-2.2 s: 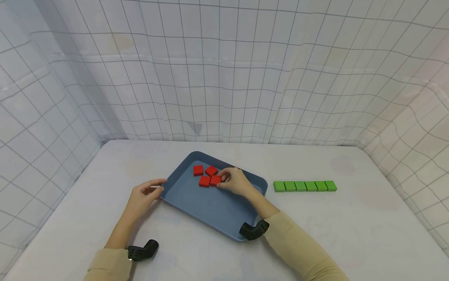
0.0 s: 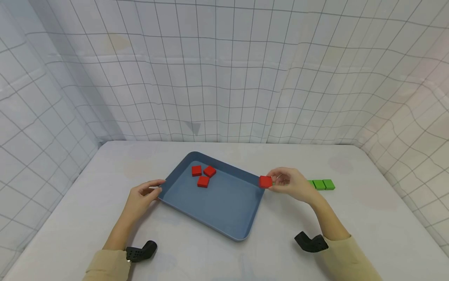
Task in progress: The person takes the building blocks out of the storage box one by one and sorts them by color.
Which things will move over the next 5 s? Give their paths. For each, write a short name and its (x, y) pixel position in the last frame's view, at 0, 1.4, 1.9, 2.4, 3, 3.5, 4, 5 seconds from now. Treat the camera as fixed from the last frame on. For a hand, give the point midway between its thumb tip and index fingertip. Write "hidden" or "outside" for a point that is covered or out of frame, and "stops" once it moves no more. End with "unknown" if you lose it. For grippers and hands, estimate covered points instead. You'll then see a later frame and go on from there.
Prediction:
red square block: (266, 182) (281, 199) (281, 199) (282, 199) (281, 204) stops
right hand: (261, 184) (276, 201) (277, 200) (276, 200) (277, 205) (277, 207) (270, 185) (213, 167)

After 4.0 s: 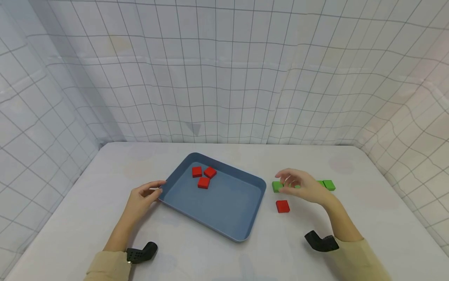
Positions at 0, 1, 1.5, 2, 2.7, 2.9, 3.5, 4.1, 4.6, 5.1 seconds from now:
red square block: (203, 183) (203, 183) (203, 183) (203, 183) (204, 182) (204, 182) (203, 173) (227, 170) (253, 178) (279, 190)
right hand: (271, 186) (213, 168) (202, 174) (201, 181) (199, 182) (199, 182) (199, 174) (222, 172) (248, 180) (274, 192)

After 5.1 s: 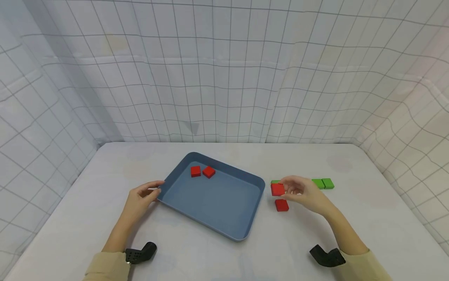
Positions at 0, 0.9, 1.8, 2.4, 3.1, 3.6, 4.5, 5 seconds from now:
red square block: (278, 189) (295, 203) stops
right hand: (273, 191) (290, 205) (288, 205) (283, 187) (236, 159) (213, 160) (202, 169) (201, 172)

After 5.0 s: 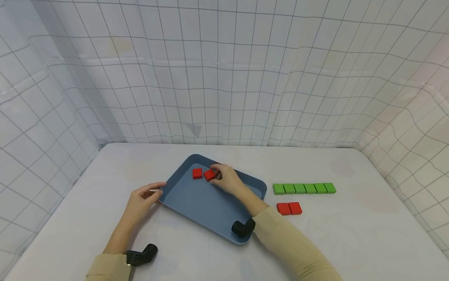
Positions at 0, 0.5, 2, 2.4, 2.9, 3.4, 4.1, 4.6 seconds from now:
red square block: (210, 175) (207, 177) (227, 166) (243, 169) (272, 180) (295, 198) (308, 208) (307, 207)
right hand: (203, 174) (202, 177) (222, 167) (239, 172) (267, 182) (290, 199) (302, 210) (301, 208)

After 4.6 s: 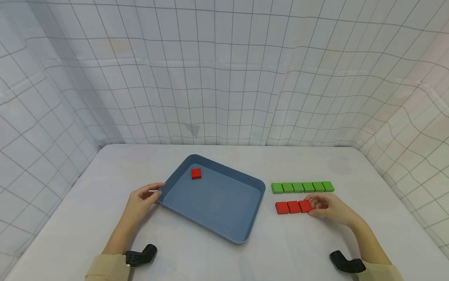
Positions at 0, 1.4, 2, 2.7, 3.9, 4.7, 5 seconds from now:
red square block: (196, 173) (196, 173) (196, 173) (196, 173) (195, 173) (202, 160) (214, 156)
right hand: (299, 207) (220, 162) (198, 164) (191, 170) (191, 173) (198, 159) (210, 156)

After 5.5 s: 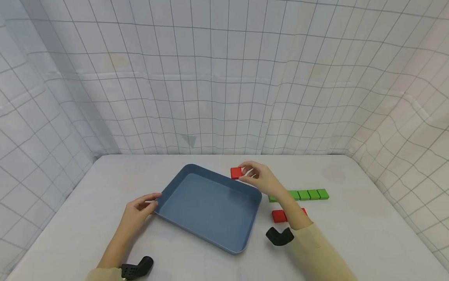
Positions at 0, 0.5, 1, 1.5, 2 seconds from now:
red square block: (236, 173) (264, 183) (293, 192) (313, 206) (312, 212)
right hand: (232, 174) (260, 184) (289, 194) (309, 207) (308, 212)

